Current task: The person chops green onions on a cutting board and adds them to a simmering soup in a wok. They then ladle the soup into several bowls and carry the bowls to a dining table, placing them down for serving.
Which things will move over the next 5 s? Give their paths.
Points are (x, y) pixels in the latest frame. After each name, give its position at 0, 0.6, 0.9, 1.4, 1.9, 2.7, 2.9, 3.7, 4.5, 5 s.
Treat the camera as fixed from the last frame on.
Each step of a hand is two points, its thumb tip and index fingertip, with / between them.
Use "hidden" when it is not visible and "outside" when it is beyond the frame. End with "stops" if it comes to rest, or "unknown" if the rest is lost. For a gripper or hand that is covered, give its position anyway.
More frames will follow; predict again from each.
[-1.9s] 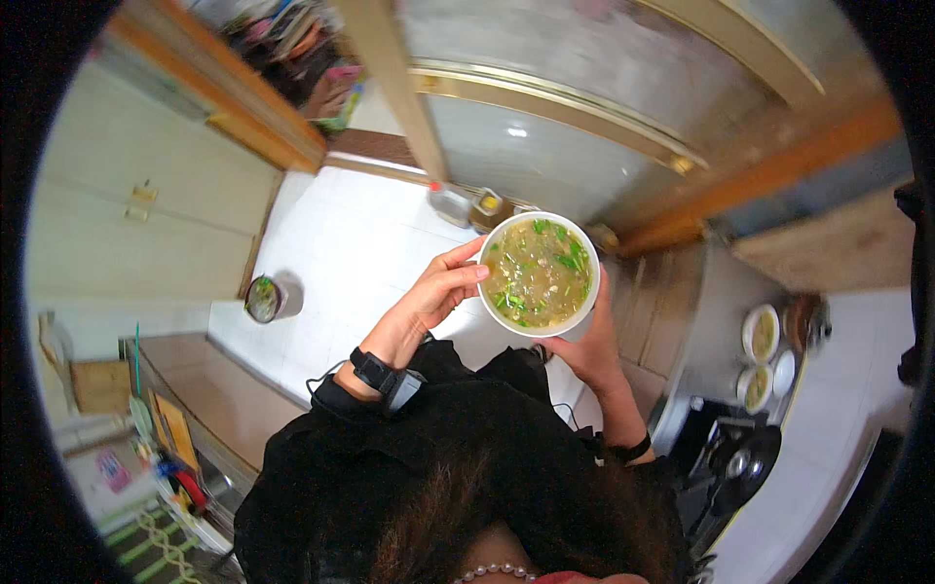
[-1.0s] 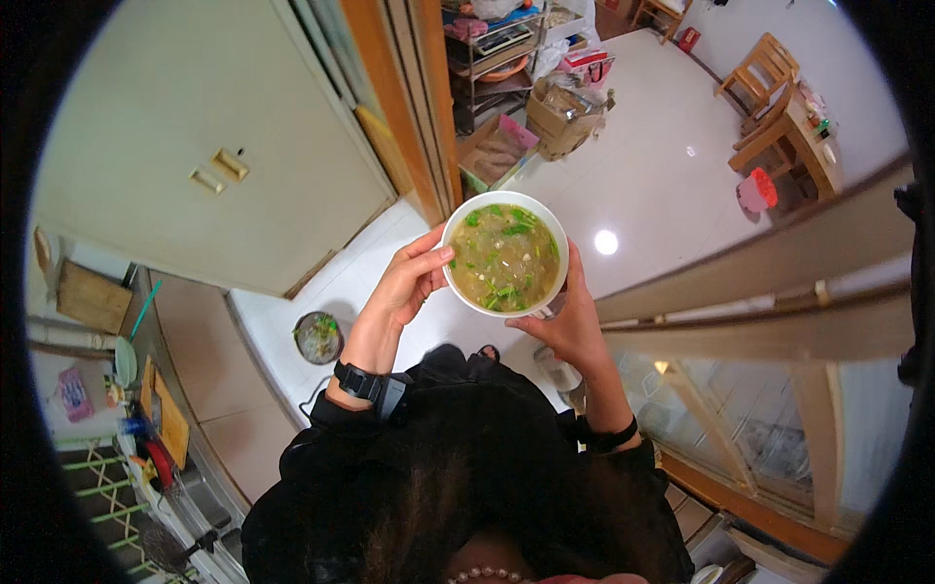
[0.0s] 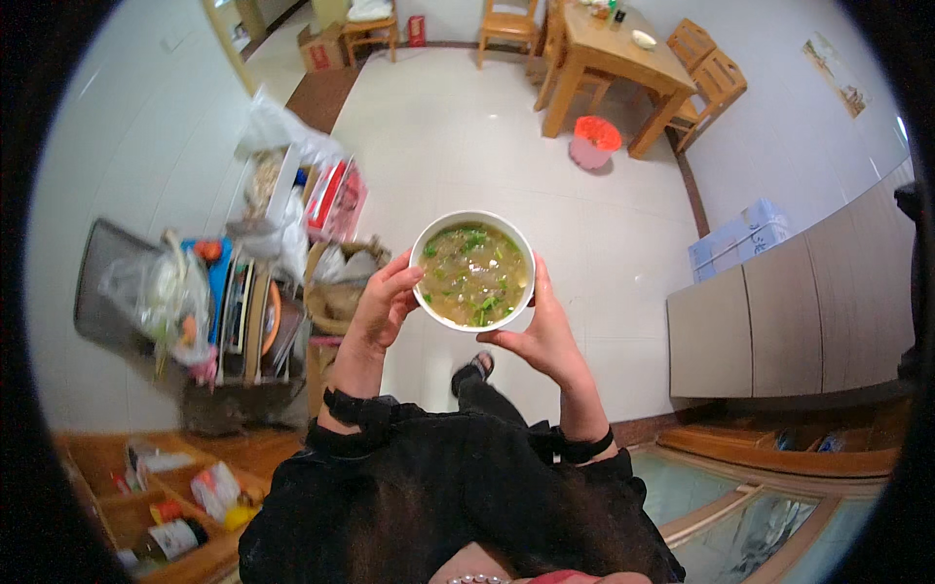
large white bowl of soup with green onions: (472, 272) (614, 84) (625, 55) (626, 32) (610, 33) (611, 27) (611, 27) (611, 27) hidden hidden
left hand: (418, 275)/(427, 253) (578, 86)/(575, 91) (598, 56)/(596, 61) (606, 34)/(605, 40) (593, 37)/(594, 41) (595, 26)/(596, 29) (620, 36)/(621, 39) (702, 259)/(698, 261) outside outside
right hand: (481, 340)/(529, 250) (613, 126)/(639, 96) (624, 83)/(644, 68) (626, 51)/(637, 41) (610, 50)/(621, 42) (618, 53)/(622, 54) (630, 68)/(632, 70) (609, 256)/(617, 266) outside outside

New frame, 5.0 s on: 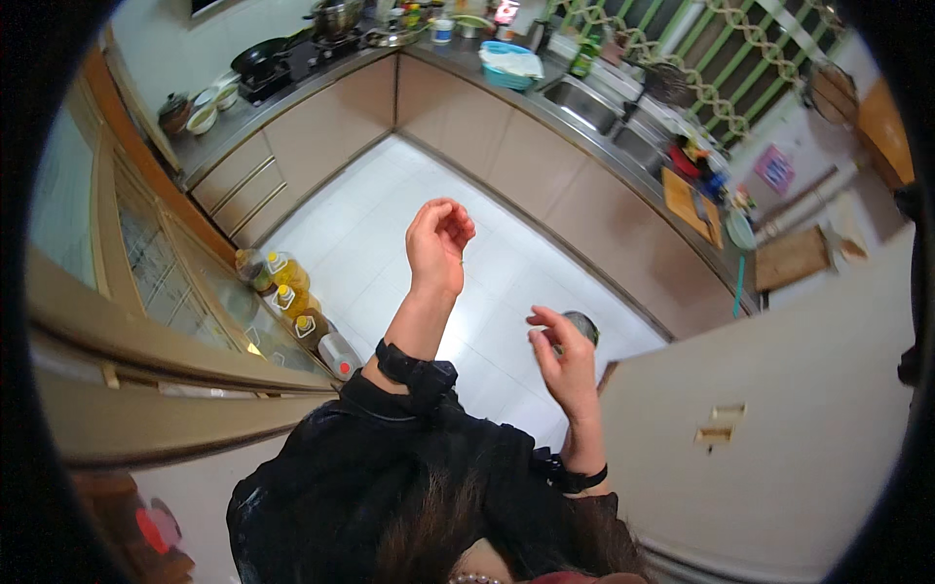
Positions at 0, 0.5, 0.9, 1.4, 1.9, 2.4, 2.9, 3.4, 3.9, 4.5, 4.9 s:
large white bowl of soup with green onions: (202, 120) (202, 120) (202, 120) (202, 120) (202, 120) (200, 132) (198, 128) (193, 135) (239, 201) (355, 404) outside
left hand: (445, 208)/(450, 208) (344, 120)/(347, 119) (270, 146)/(271, 145) (208, 145)/(210, 143) (184, 151)/(188, 150) (184, 149)/(188, 153) (184, 145)/(189, 150) (184, 168)/(186, 178) (262, 247)/(258, 267) (434, 454)/(428, 469) outside
right hand: (533, 337)/(536, 315) (488, 144)/(480, 136) (399, 115)/(389, 112) (276, 106)/(268, 105) (226, 134)/(224, 129) (213, 146)/(216, 127) (213, 141)/(212, 123) (221, 137)/(197, 137) (274, 182)/(227, 212) (362, 350)/(322, 424) (365, 548)/outside

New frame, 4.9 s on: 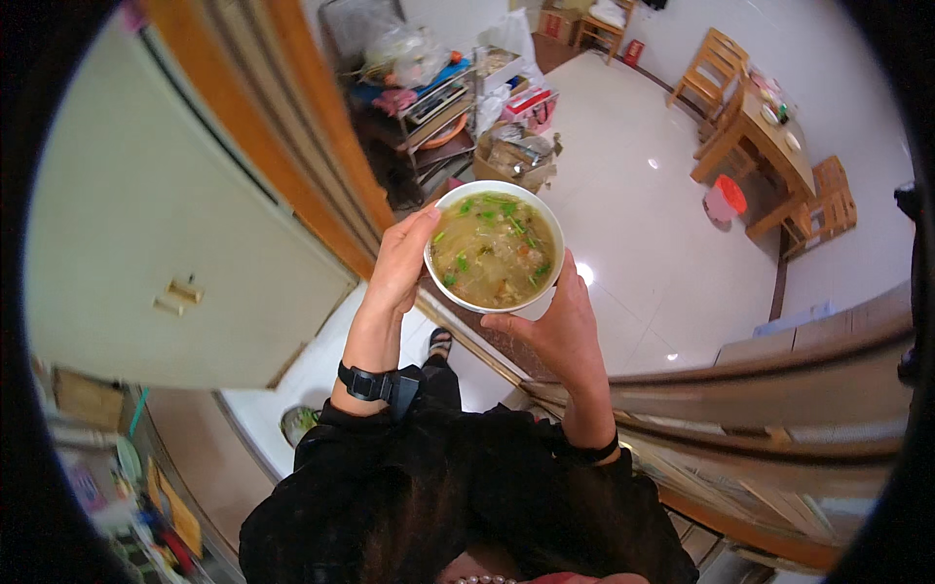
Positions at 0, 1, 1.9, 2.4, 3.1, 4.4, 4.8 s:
large white bowl of soup with green onions: (494, 247) (725, 104) (778, 110) (785, 120) (778, 129) (794, 98) hidden
left hand: (433, 206)/(452, 202) (687, 93)/(689, 102) (758, 105)/(758, 111) (766, 120)/(764, 124) (759, 131)/(757, 135) (749, 221)/(744, 211) (611, 268)/(585, 251)
right hand: (489, 317)/(540, 244) (704, 139)/(734, 131) (768, 126)/(782, 128) (775, 135)/(785, 137) (763, 142)/(775, 151) (720, 176)/(717, 189) (604, 207)/(591, 211)

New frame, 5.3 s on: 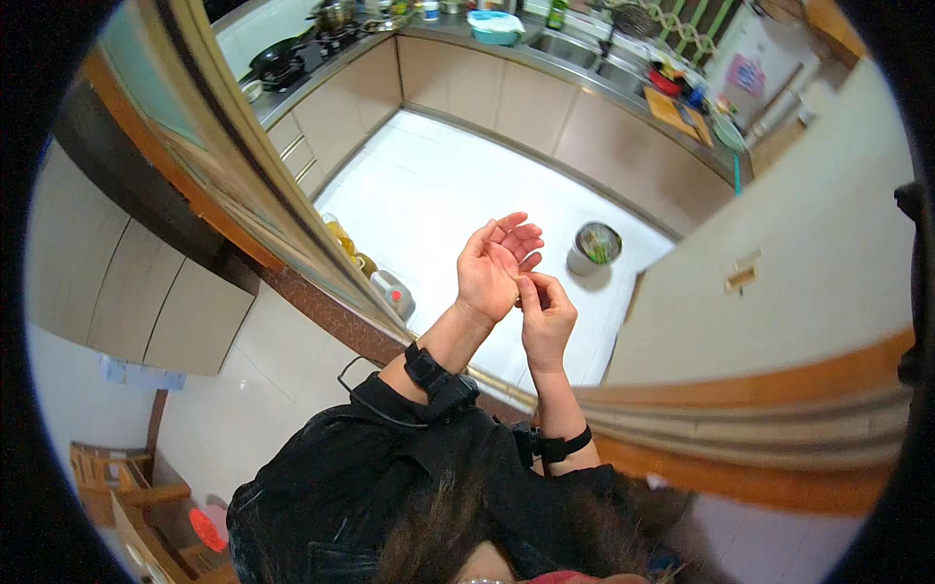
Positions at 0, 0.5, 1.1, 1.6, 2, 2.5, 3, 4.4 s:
small white bowl of meatball soup: (251, 91) (251, 91) (251, 91) (251, 91) (251, 91) (244, 109) (239, 108) (445, 229)
left hand: (490, 227)/(522, 220) (443, 91)/(460, 83) (337, 74)/(339, 71) (266, 107)/(265, 105) (245, 125)/(247, 125) (241, 116)/(236, 125) (241, 118)/(234, 127) (469, 210)/(499, 260)
right hand: (522, 283)/(522, 283) (481, 115)/(480, 119) (374, 77)/(376, 81) (294, 90)/(296, 95) (245, 81)/(245, 81) (260, 110)/(261, 100) (251, 109)/(247, 96) (417, 223)/(403, 272)

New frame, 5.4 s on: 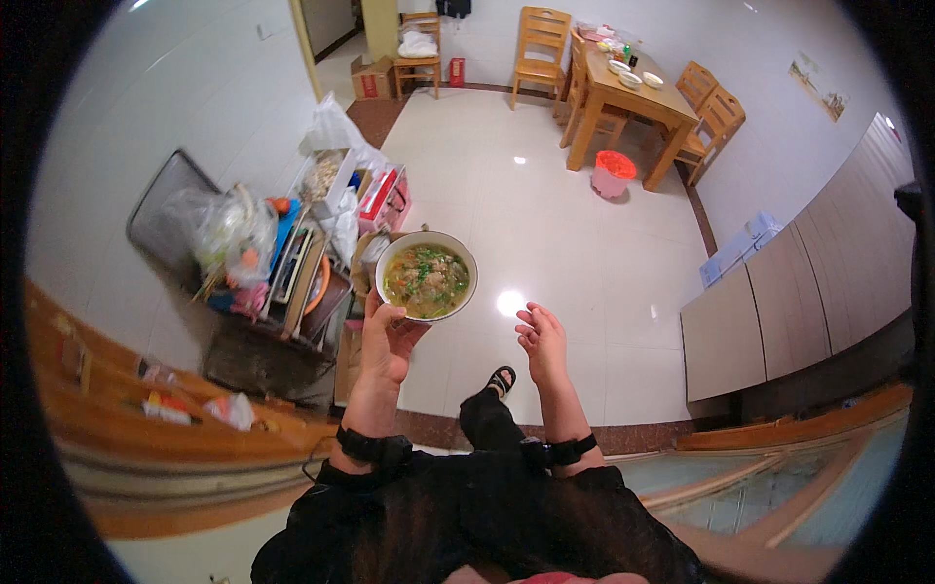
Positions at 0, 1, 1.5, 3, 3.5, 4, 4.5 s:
small white bowl of meatball soup: (427, 276) (577, 80) (606, 64) (664, 109) stops
left hand: (400, 310)/(389, 279) (563, 87)/(555, 85) (593, 66)/(591, 69) (659, 110)/(656, 111) (655, 110)/(647, 112) (655, 112)/(646, 108) (658, 109)/(651, 104)
right hand: (535, 307)/(528, 303) (603, 100)/(595, 107) (624, 77)/(619, 86) (673, 117)/(670, 120) (670, 111)/(667, 114) (671, 113)/(668, 113) (670, 115)/(665, 95)

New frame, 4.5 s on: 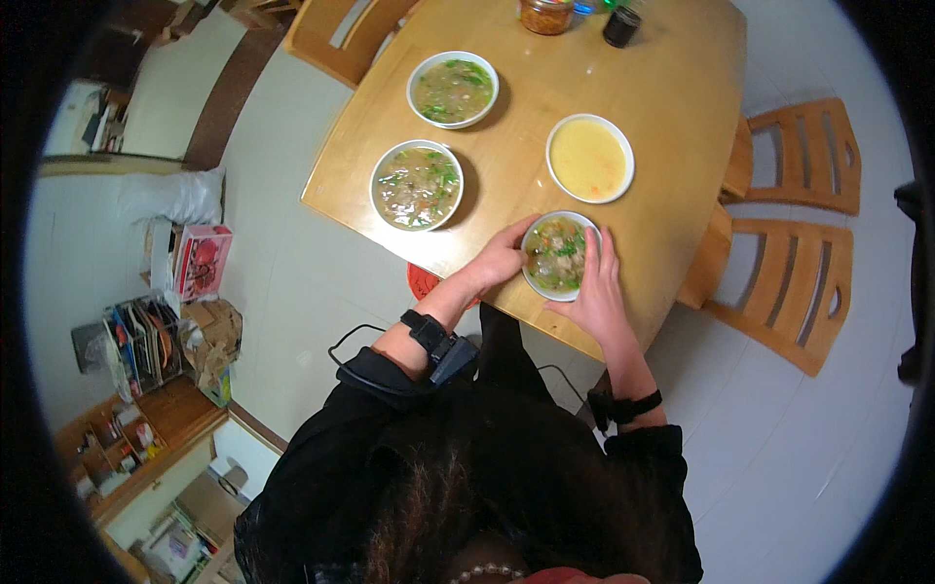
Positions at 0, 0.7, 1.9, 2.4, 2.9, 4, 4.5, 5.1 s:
small white bowl of meatball soup: (561, 255) (482, 179) (465, 33) (457, 22) (457, 22) hidden hidden hidden
left hand: (530, 260)/(543, 217) (436, 193)/(456, 144) (453, 18)/(467, 19) (438, 25)/(441, 24) (358, 196)/(380, 178) (285, 546)/(287, 548) (232, 533)/(232, 533) (262, 564)/(259, 560)
right hand: (551, 302)/(594, 227) (490, 236)/(505, 126) (459, 68)/(481, 4) (467, 52)/(510, 5) (349, 347)/(374, 337) (249, 512)/(249, 515) (217, 505)/(216, 506) (245, 544)/(247, 545)

